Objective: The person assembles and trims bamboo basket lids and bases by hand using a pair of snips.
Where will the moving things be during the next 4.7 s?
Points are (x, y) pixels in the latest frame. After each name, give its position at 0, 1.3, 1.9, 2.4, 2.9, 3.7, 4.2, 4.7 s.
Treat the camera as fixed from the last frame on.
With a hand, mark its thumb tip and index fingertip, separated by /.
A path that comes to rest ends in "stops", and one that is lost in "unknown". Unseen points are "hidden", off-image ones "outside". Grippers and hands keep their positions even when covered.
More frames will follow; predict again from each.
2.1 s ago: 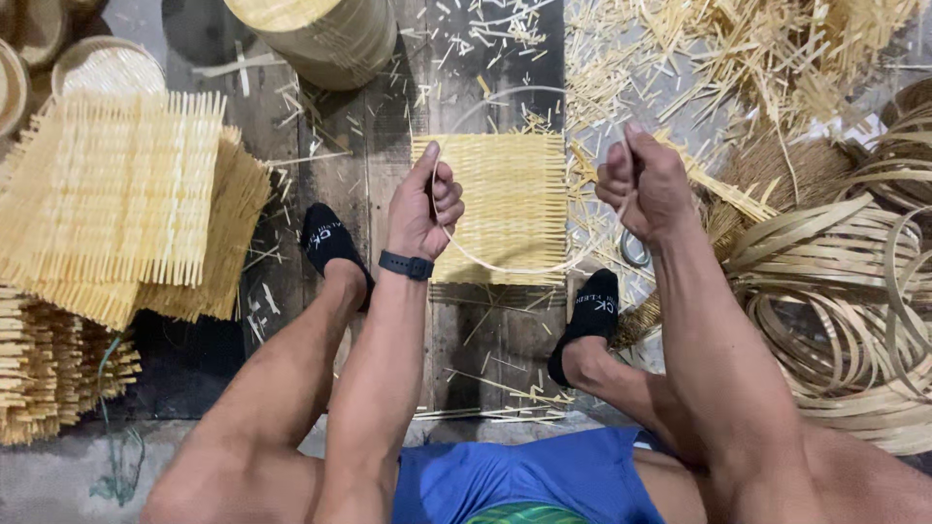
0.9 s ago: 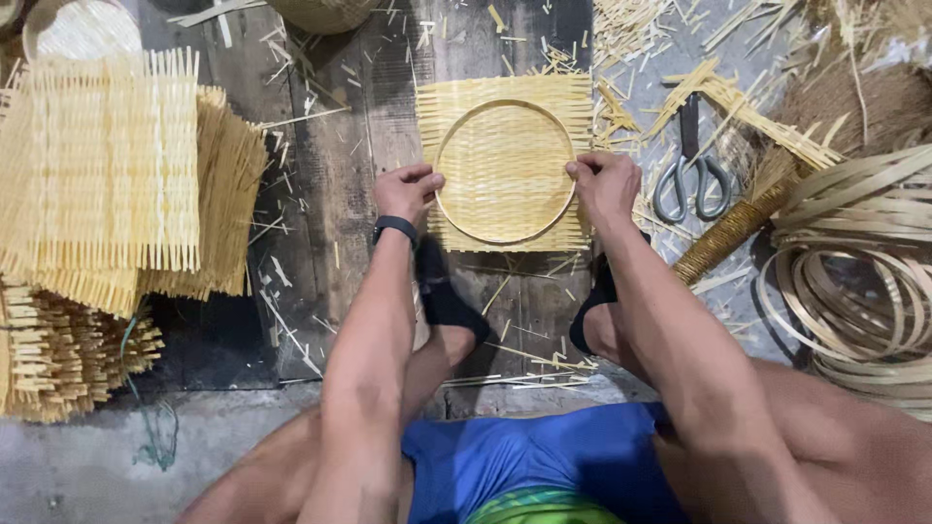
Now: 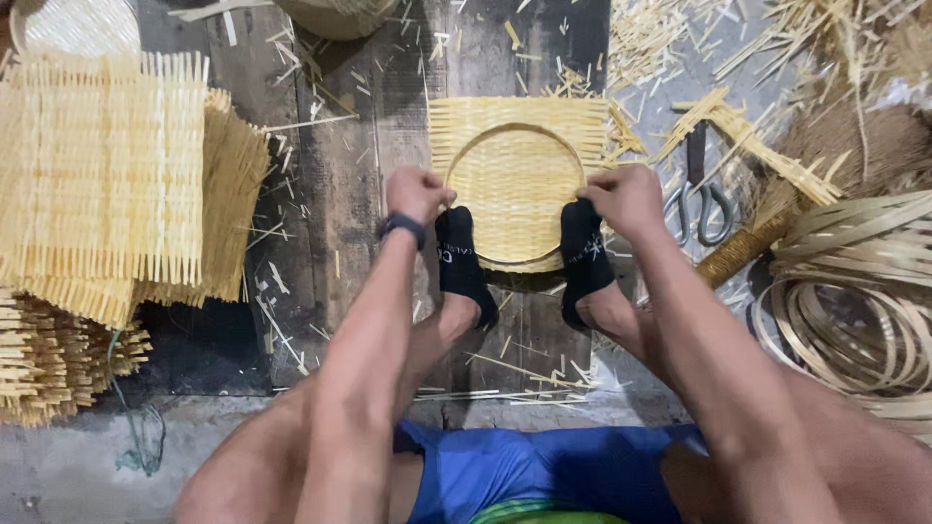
thin bamboo hoop: (514, 194) (530, 175) (521, 192) (557, 150) (519, 191) (541, 192) (549, 194) (549, 191)
woven bamboo mat: (517, 182) (535, 165) (521, 190) (558, 140) (522, 191) (541, 193) (545, 196) (545, 188)
round wooden mold with handle: hidden hidden hidden (550, 167) (522, 188) (541, 192) (549, 194) (552, 191)
large metal snips: (696, 186) (696, 186) (696, 186) (696, 186) (669, 182) (603, 181) (615, 177) (616, 179)
left hand: (452, 192)/(438, 179) (521, 116)/(522, 105) (516, 110)/(506, 123) (529, 170)/(534, 134) (555, 215)/(505, 153) (575, 207)/(555, 166) (559, 224)/(565, 177) (566, 218)/(549, 160)
right hand: (574, 194)/(586, 175) (488, 230)/(484, 195) (548, 125)/(552, 150) (759, 152)/(767, 153) (658, 224)/(674, 213) (621, 199)/(648, 185) (625, 189)/(651, 183) (630, 185)/(649, 179)

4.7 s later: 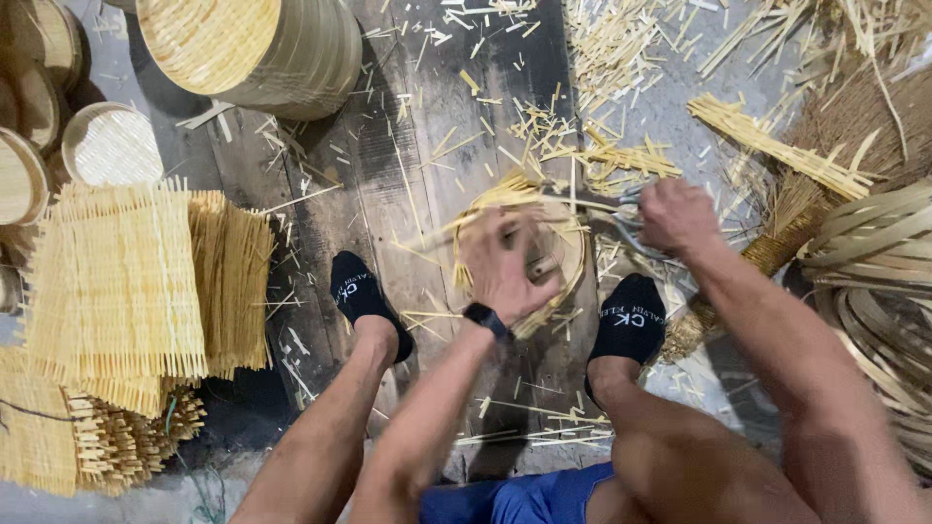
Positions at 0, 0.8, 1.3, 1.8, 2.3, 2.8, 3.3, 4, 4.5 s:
woven bamboo mat: (520, 247) (526, 248) (520, 247) (522, 253) (522, 250) (525, 251) (526, 258) (524, 254) (533, 265)
round wooden mold with handle: (527, 250) (529, 250) (523, 247) (523, 253) (524, 250) (526, 251) (527, 258) (525, 254) (533, 271)
large metal snips: (615, 213) (626, 217) (603, 210) (587, 208) (594, 214) (620, 211) (622, 217) (695, 190) (680, 198)
left hand: (549, 274)/(516, 222) (535, 294)/(544, 219) (562, 272)/(558, 235) (543, 297)/(559, 269) (562, 276)/(520, 214) (545, 287)/(549, 225) (522, 308)/(563, 253) (545, 266)/(543, 242) (523, 199)/(511, 203)
right hand: (630, 219)/(654, 207) (629, 219)/(661, 208) (612, 231)/(642, 200) (605, 220)/(638, 208) (615, 218)/(644, 204) (637, 218)/(661, 200) (631, 224)/(654, 199) (690, 227)/(729, 209) (592, 242)/(598, 239)

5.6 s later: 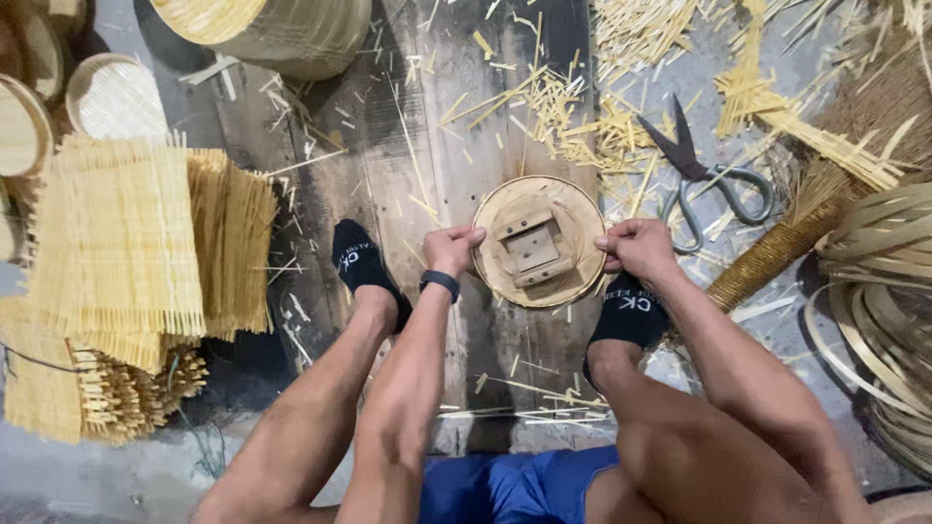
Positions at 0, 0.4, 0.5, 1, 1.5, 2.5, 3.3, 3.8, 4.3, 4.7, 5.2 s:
thin bamboo hoop: (539, 242) (528, 223) (527, 221) (532, 227) (551, 222) (511, 161) outside outside stops
woven bamboo mat: (539, 242) (528, 223) (528, 221) (530, 226) (548, 222) (513, 161) outside outside stops
round wooden mold with handle: (537, 245) (524, 225) (524, 224) (544, 233) (558, 230) (654, 227) (634, 230) (575, 226) (526, 219) (529, 216) hidden
woven bamboo mat: (114, 236) (114, 236) (114, 236) (114, 236) (114, 236) (114, 236) (114, 236) (114, 236) (114, 236) outside (536, 214)
left hand: (478, 237)/(469, 235) (509, 270)/(511, 257) (509, 270)/(511, 258) (490, 241)/(488, 217) (502, 220)/(501, 201) (493, 238)/(507, 216) (262, 36)/(261, 19) (439, 139)/(438, 122) (340, 195)/(291, 167) outside (529, 297)/(533, 262)
right hand: (595, 243)/(602, 245) (573, 250)/(574, 259) (573, 249)/(573, 258) (528, 265)/(582, 190) (554, 244)/(592, 195) (682, 234)/(664, 211) (657, 238)/(651, 216) (622, 231)/(591, 203) (580, 232)/(566, 236) (601, 227)/(590, 240) (604, 224)/(605, 209)

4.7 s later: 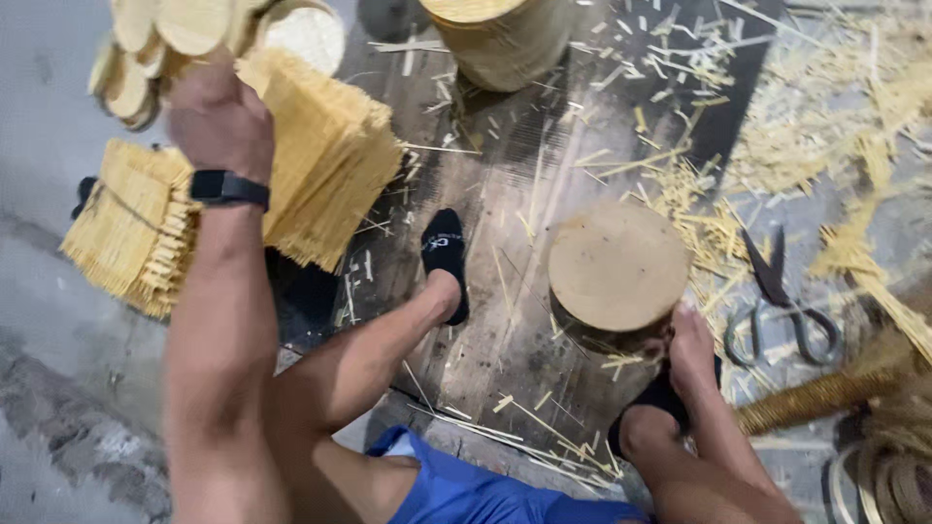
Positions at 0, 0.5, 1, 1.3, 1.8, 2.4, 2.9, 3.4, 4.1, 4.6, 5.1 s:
woven bamboo mat: (204, 102) (640, 264) (622, 259) (628, 266) (628, 266) (628, 266) (628, 266) (628, 266) (628, 266) (628, 266) (639, 253)
thin bamboo hoop: hidden hidden hidden hidden outside (683, 328) (653, 268) (625, 263) (630, 269) stops
left hand: (239, 78)/(244, 67) (604, 334)/(622, 305) (546, 255)/(541, 252) (533, 242)/(516, 223) (574, 221)/(559, 196) (613, 225)/(618, 245) (572, 203)/(561, 229) (558, 239)/(557, 226) (566, 250)/(558, 239) (567, 256)/(561, 248) (623, 226)/(623, 205)
right hand: (684, 302)/(664, 311) (694, 298)/(696, 287) (685, 300)/(694, 291) outside outside (831, 297)/(801, 310) (783, 256)/(778, 289) (699, 275)/(710, 266) (705, 281)/(716, 278) (705, 284)/(713, 283) (586, 320)/(620, 269)

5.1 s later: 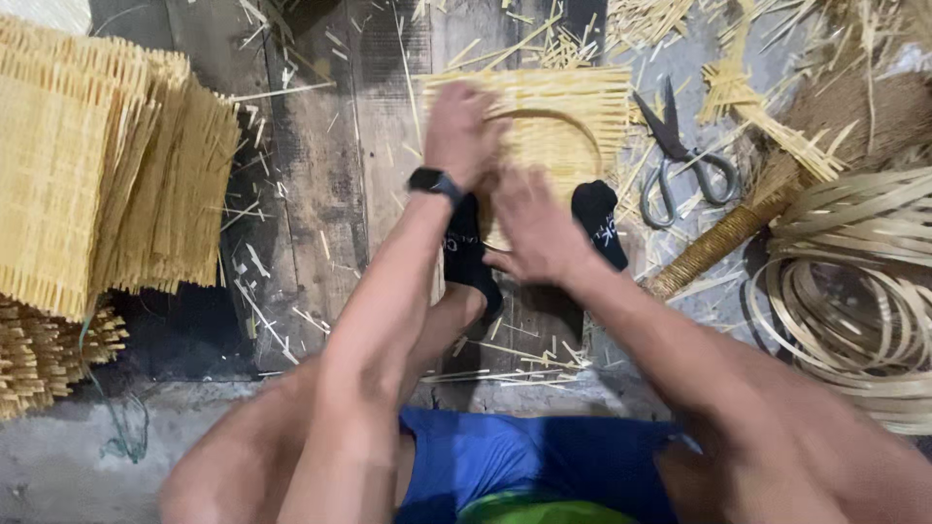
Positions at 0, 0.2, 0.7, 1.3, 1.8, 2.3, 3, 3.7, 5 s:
round wooden mold with handle: hidden hidden hidden hidden (533, 190) (508, 186) (532, 187) (543, 194) (540, 194)
large metal snips: (679, 157) (679, 157) (679, 157) (679, 157) (679, 157) (651, 177) (612, 178) (612, 172) (612, 181)
woven bamboo mat: (530, 157) (537, 148) (503, 173) (519, 178) (535, 217) (513, 185) (534, 188) stops
thin bamboo hoop: (530, 180) (535, 167) (504, 177) (519, 181) (533, 213) (506, 187) (531, 188) (542, 195) (539, 194)
left hand: (505, 131)/(497, 107) (527, 106)/(529, 92) (506, 98)/(513, 97) (525, 124)/(504, 109) (492, 258)/(514, 232) (542, 194)/(478, 143) (560, 207)/(522, 144) (545, 237)/(565, 155) (571, 221)/(562, 159)
right hand: (500, 247)/(517, 181) (487, 243)/(485, 192) (521, 113)/(522, 99) (586, 106)/(579, 111) (683, 193)/(702, 175) (648, 222)/(656, 205) (630, 195)/(650, 183) (630, 186)/(652, 170) (619, 183)/(639, 172)

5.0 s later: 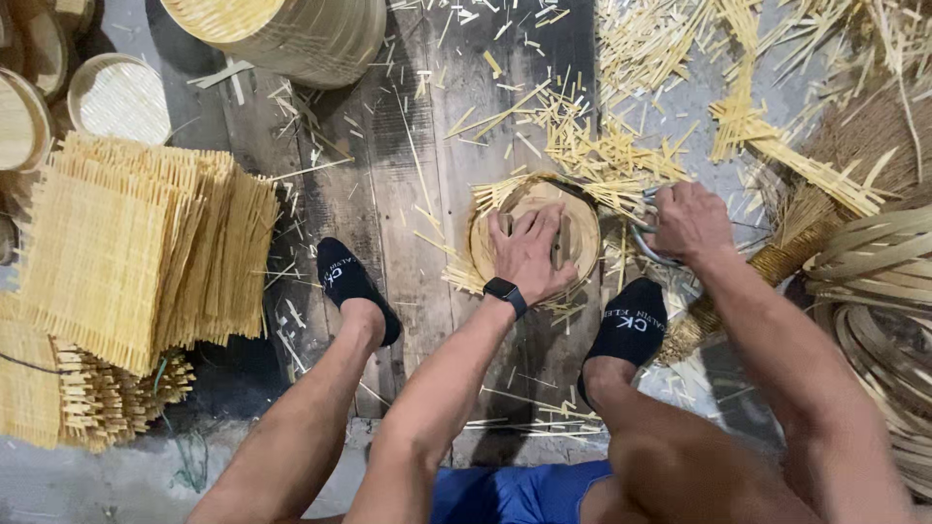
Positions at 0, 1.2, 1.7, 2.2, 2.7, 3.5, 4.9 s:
round wooden mold with handle: (536, 240) (535, 236) (541, 238) (537, 238) (533, 238) (532, 243) (542, 263)
large metal snips: (638, 215) (642, 205) (617, 196) (625, 205) (629, 203) (613, 217) (711, 171)
woven bamboo mat: (533, 240) (535, 236) (541, 238) (537, 238) (533, 238) (532, 243) (544, 259)
thin bamboo hoop: (534, 240) (535, 236) (541, 238) (537, 238) (533, 238) (532, 243) (544, 258)
left hand: (570, 266)/(556, 205) (565, 266)/(542, 198) (547, 287)/(574, 215) (576, 252)/(552, 188) (555, 283)/(574, 224) (549, 288)/(573, 253) (542, 192)/(530, 193)
right hand: (642, 219)/(668, 204) (643, 215)/(674, 205) (636, 208)/(666, 195) (639, 208)/(665, 191) (649, 216)/(670, 199) (632, 229)/(659, 211) (591, 235)/(600, 229)

